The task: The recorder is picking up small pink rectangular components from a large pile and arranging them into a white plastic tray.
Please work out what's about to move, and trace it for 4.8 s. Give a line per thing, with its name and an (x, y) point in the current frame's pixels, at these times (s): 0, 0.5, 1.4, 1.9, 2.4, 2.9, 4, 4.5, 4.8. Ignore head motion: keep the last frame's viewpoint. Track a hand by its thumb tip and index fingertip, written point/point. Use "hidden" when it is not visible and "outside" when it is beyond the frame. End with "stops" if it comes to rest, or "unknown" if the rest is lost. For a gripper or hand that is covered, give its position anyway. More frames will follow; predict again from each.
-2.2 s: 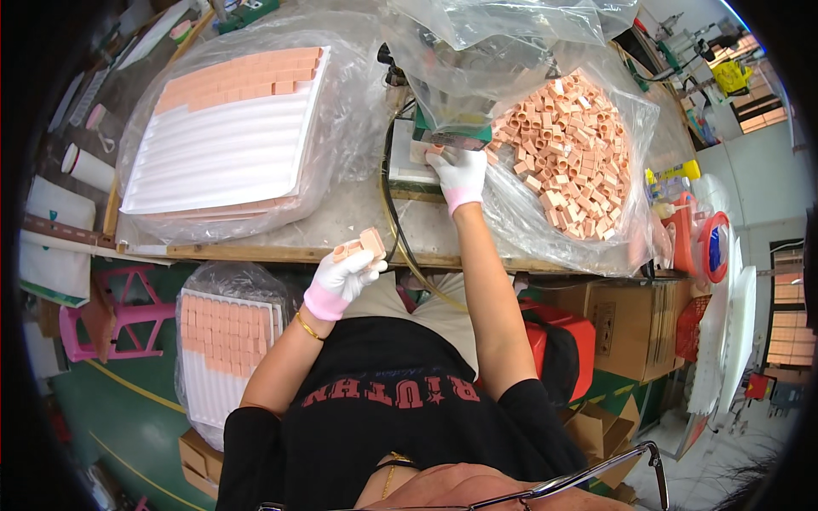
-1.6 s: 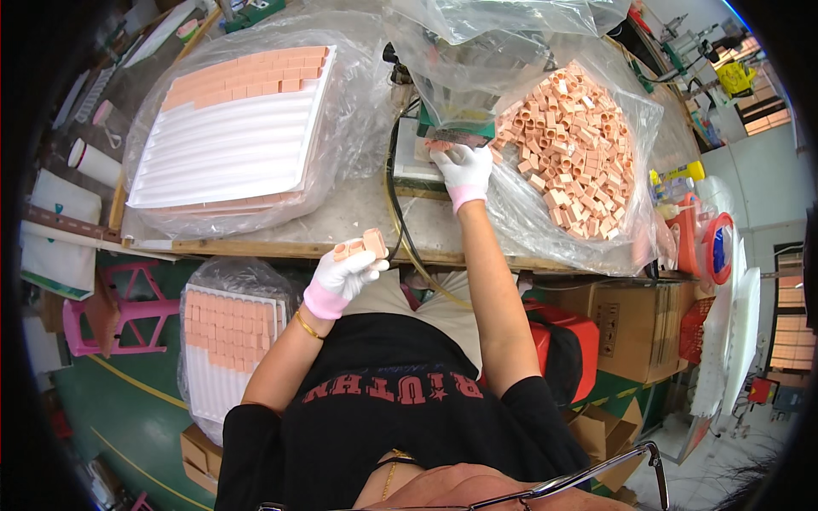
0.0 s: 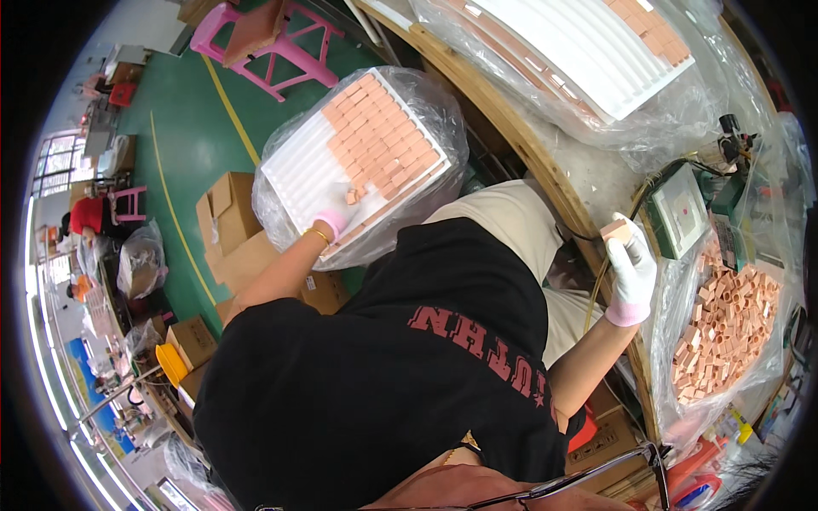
pink rectangular component: (615, 231) (618, 233) (601, 225) (488, 194) (351, 154) hidden hidden hidden hidden
left hand: (359, 198)/(358, 193) (371, 205)/(358, 189) (373, 206)/(367, 206) (480, 207)/(499, 180) (364, 155)/(363, 152) (330, 134)/(322, 124) outside outside (673, 198)/(678, 202)
right hand: (608, 244)/(609, 230) (611, 246)/(612, 232) (593, 237)/(593, 225) (488, 215)/(497, 194) (478, 209)/(491, 181) (491, 221)/(502, 198) (642, 270)/(654, 257) (691, 287)/(704, 289) (688, 274)/(701, 273)

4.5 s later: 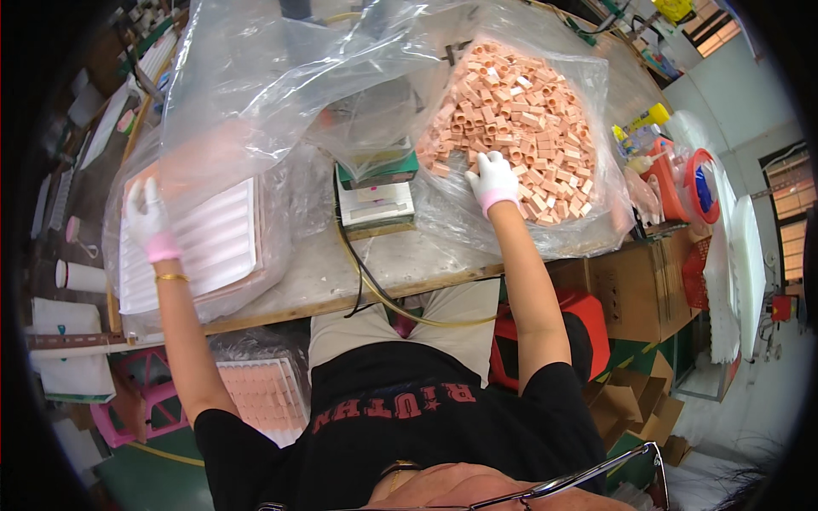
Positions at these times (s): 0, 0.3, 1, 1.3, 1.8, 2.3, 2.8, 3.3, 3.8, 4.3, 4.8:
pink rectangular shell: hidden (356, 230) (390, 197) hidden hidden hidden hidden hidden hidden hidden hidden
pink rectangular shell: hidden hidden hidden hidden hidden (354, 227) (382, 230) hidden hidden hidden hidden
pink plastic insert: hidden hidden hidden hidden (437, 167) (373, 208) hidden hidden hidden hidden hidden
pink rectangular shell: hidden hidden hidden hidden hidden hidden hidden (212, 174) (322, 218) (385, 230) hidden
left hand: (168, 190)/(158, 187) (334, 226)/(347, 211) (356, 229)/(361, 214) (241, 166)/(231, 148) (235, 162)/(235, 147) (355, 240)/(341, 190) (372, 250)/(366, 199) (218, 173)/(219, 160) (326, 229)/(310, 197) (384, 247)/(375, 199) (203, 174)/(207, 163)
right hand: (472, 174)/(479, 159) (445, 188)/(452, 169) (387, 214)/(396, 197) (374, 191)/(381, 173) (440, 177)/(440, 162) (375, 227)/(377, 190) (383, 241)/(384, 213) (378, 185)/(385, 170) (437, 170)/(445, 161) (386, 246)/(381, 213) (373, 186)/(383, 169)

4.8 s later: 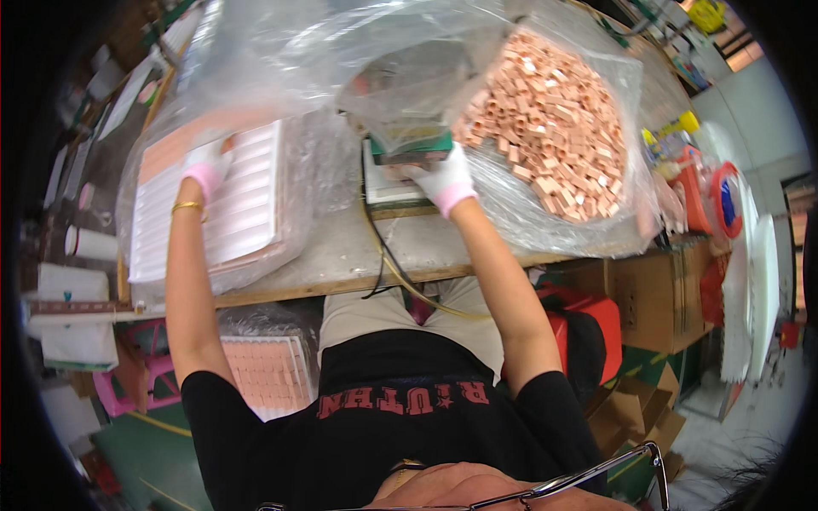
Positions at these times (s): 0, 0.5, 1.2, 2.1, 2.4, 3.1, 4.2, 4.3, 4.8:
pink rectangular shell: (229, 143) (274, 159) (415, 203) (365, 153) (368, 158) hidden hidden hidden hidden
bunch of pink components: hidden hidden hidden hidden hidden (321, 326) (232, 404) stops
pink rectangular component: hidden hidden hidden hidden hidden (392, 237) (364, 260) stops
left hand: (226, 146)/(231, 135) (284, 167)/(269, 145) (421, 221)/(408, 173) (387, 172)/(368, 141) (396, 169)/(374, 141) (333, 340)/(329, 317) (238, 410)/(225, 405) stops
right hand: (403, 170)/(414, 153) (517, 171)/(521, 163) (418, 217)/(417, 193) (399, 165)/(408, 149) (402, 169)/(408, 152) (391, 253)/(385, 235) (366, 272)/(360, 256) stops

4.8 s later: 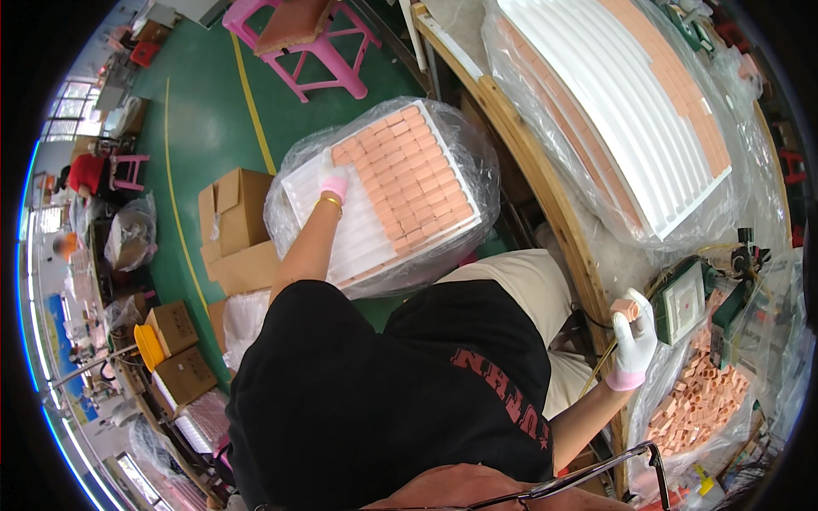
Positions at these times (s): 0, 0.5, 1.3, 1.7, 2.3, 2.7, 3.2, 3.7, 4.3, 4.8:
pink rectangular component: (625, 309) (564, 283) (345, 168) (332, 172) hidden hidden hidden hidden hidden hidden
pink rectangular shell: hidden hidden hidden hidden hidden hidden hidden (636, 28) (678, 332) hidden
left hand: (337, 164)/(331, 148) (468, 192)/(473, 182) (336, 170)/(329, 170) (331, 167)/(330, 166) (576, 17)/outside (584, 5)/outside outside (657, 47)/(646, 36) (691, 314)/(683, 329) (673, 126)/(690, 128)
right hand: (614, 315)/(624, 301) (555, 296)/(570, 267) (559, 282)/(574, 254) (565, 284)/(580, 259) (607, 309)/(626, 288) (647, 377)/(659, 370) (693, 356)/(694, 361) (681, 361)/(690, 358) (662, 337)/(689, 330) (677, 308)/(684, 314)

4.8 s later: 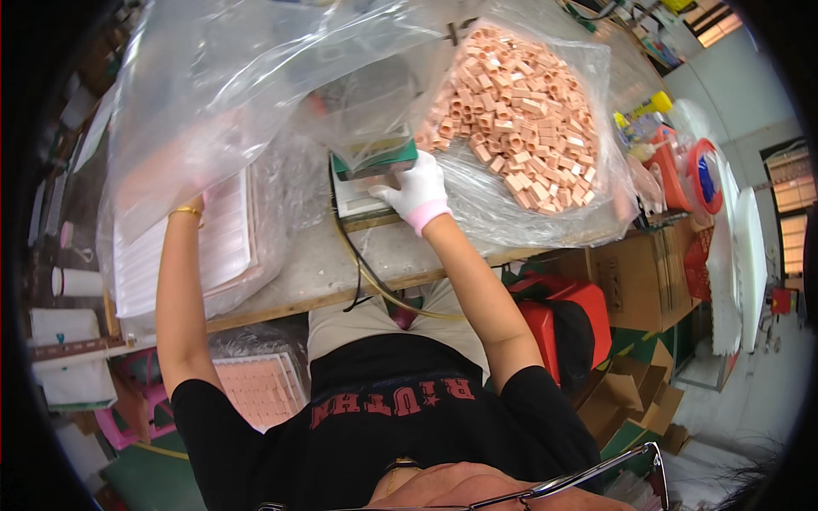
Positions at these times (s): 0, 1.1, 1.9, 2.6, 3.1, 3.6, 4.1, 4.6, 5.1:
pink rectangular shell: hidden (390, 212) (391, 182) (385, 181) hidden hidden hidden hidden hidden
pink rectangular shell: hidden hidden hidden (292, 176) (389, 221) (410, 174) hidden hidden hidden
pink rectangular shell: hidden hidden hidden hidden hidden hidden (186, 171) (370, 227) (392, 217)
left hand: (235, 148)/(240, 127) (398, 224)/(395, 200) (245, 147)/(245, 139) (296, 191)/(294, 165) (387, 232)/(388, 203) (230, 179)/(228, 165) (188, 179)/(187, 172) (367, 235)/(363, 192) (382, 230)/(380, 190)
right hand: (392, 182)/(405, 170) (434, 200)/(439, 183) (397, 184)/(406, 168) (472, 166)/(476, 153) (402, 227)/(399, 205) (403, 187)/(412, 170) (438, 173)/(443, 157) (404, 213)/(397, 187) (395, 234)/(394, 207)

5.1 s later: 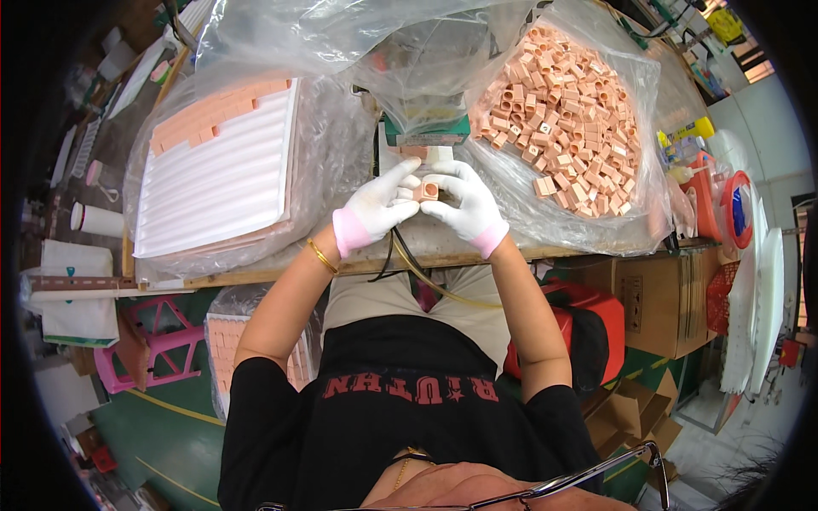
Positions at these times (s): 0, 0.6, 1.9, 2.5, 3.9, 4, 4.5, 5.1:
pink rectangular shell: (424, 192) (380, 133) hidden hidden hidden hidden hidden hidden
bunch of pink components: hidden hidden (384, 202) (355, 260) (286, 317) (255, 357) (258, 384) (266, 390)
left hand: (413, 203)/(415, 163) (396, 159)/(382, 129) (395, 208)/(403, 195) (369, 268)/(374, 247) (294, 331)/(302, 317) (261, 360)/(266, 349) (259, 390)/(249, 383) (260, 395)/(248, 399)
right hand: (425, 209)/(428, 181) (418, 150)/(426, 135) (417, 211)/(415, 205) (419, 155)/(422, 145) (411, 217)/(407, 218) (412, 212)/(409, 213) (424, 204)/(419, 209) (446, 209)/(440, 209)

